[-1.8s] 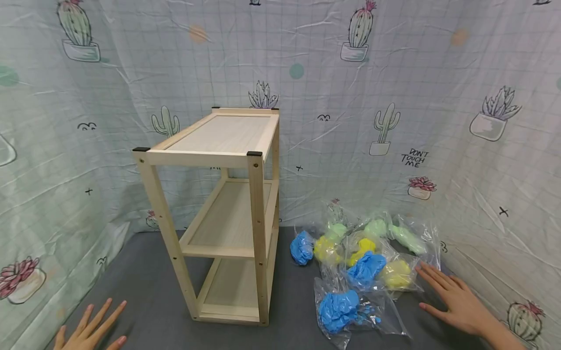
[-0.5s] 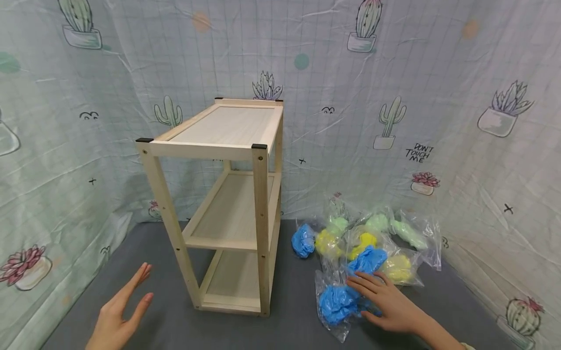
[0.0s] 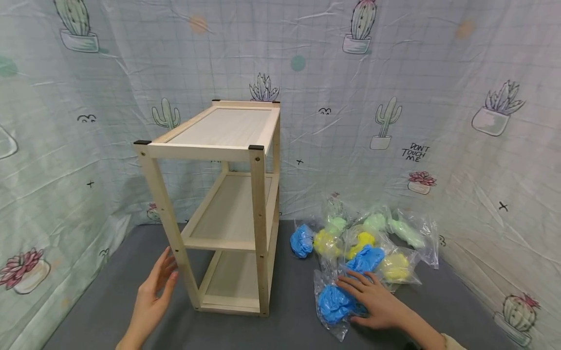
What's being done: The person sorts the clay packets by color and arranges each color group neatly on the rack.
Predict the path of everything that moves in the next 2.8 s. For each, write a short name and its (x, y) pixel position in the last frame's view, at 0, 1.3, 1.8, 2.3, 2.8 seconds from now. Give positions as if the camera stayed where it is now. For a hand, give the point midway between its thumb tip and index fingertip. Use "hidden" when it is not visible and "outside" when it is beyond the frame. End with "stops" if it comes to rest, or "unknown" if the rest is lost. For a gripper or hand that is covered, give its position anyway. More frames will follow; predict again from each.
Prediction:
blue clay packet: (336, 303) (332, 298) (336, 261) (338, 187) (300, 116)
left hand: (171, 260) (181, 262) stops
right hand: (340, 302) (336, 297) (342, 260) (345, 188) (310, 115)

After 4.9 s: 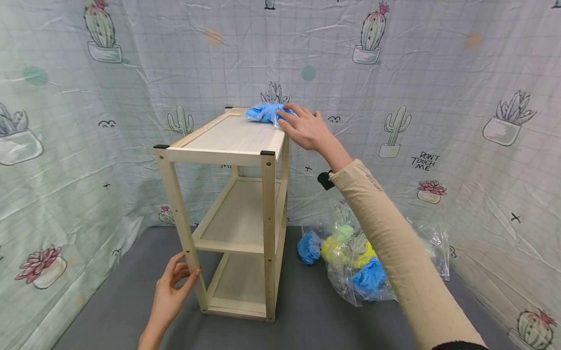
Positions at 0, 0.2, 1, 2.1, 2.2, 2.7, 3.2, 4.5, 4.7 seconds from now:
right hand: (275, 116) (277, 115) (304, 126) (322, 223) (319, 227) (305, 243) (303, 247) (306, 248) (307, 244)

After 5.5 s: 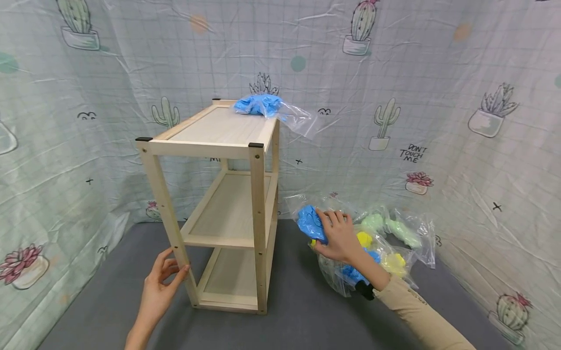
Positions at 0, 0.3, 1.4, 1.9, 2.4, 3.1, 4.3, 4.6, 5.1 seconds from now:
blue clay packet: (311, 224) (324, 218) (368, 167) (371, 134) (319, 110) (264, 102) (255, 109) stops
right hand: (315, 225) (327, 219) (373, 168) (375, 136) (325, 113) (274, 104) (262, 103) (277, 106) (330, 153)

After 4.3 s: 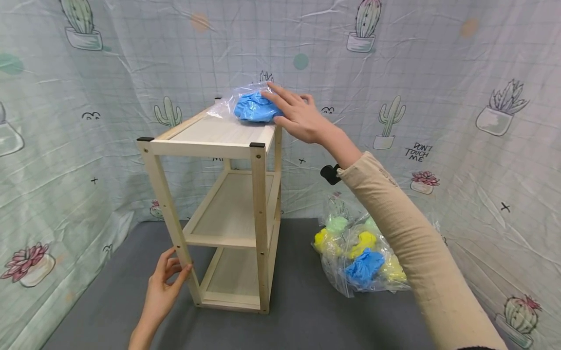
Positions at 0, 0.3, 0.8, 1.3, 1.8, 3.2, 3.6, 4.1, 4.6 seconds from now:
blue clay packet: (366, 266) (366, 266) (366, 266) (366, 266) (366, 266) (371, 276) (371, 278) (372, 267) (372, 244)
right hand: (265, 102) (279, 104) (334, 153) (368, 210) (372, 246) (376, 274) (373, 275) (374, 266) (376, 244)

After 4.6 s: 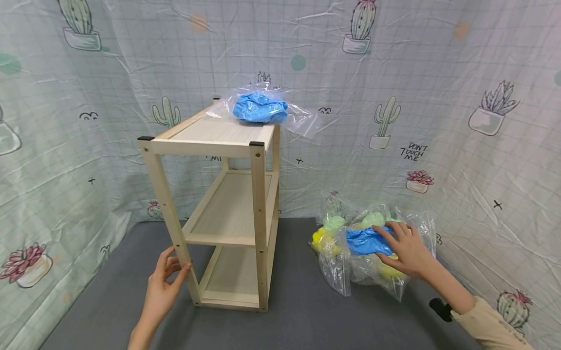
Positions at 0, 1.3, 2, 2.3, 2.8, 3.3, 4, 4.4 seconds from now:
blue clay packet: (369, 241) (342, 110) (265, 89) (247, 102) (241, 117) (246, 117) stops
right hand: (373, 242) (351, 111) (270, 86) (250, 99) (254, 119) (267, 124) (349, 191) (383, 209)

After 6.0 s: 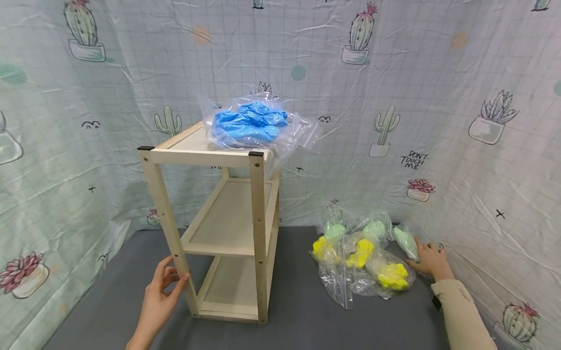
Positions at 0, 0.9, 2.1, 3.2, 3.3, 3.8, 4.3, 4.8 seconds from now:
pale green clay packet: (406, 242) (409, 253) (419, 258) (389, 237) (381, 232) (333, 211) (293, 195) (269, 185)
right hand: (410, 252) (415, 262) (426, 262) (394, 240) (386, 236) (336, 214) (296, 196) (273, 182)

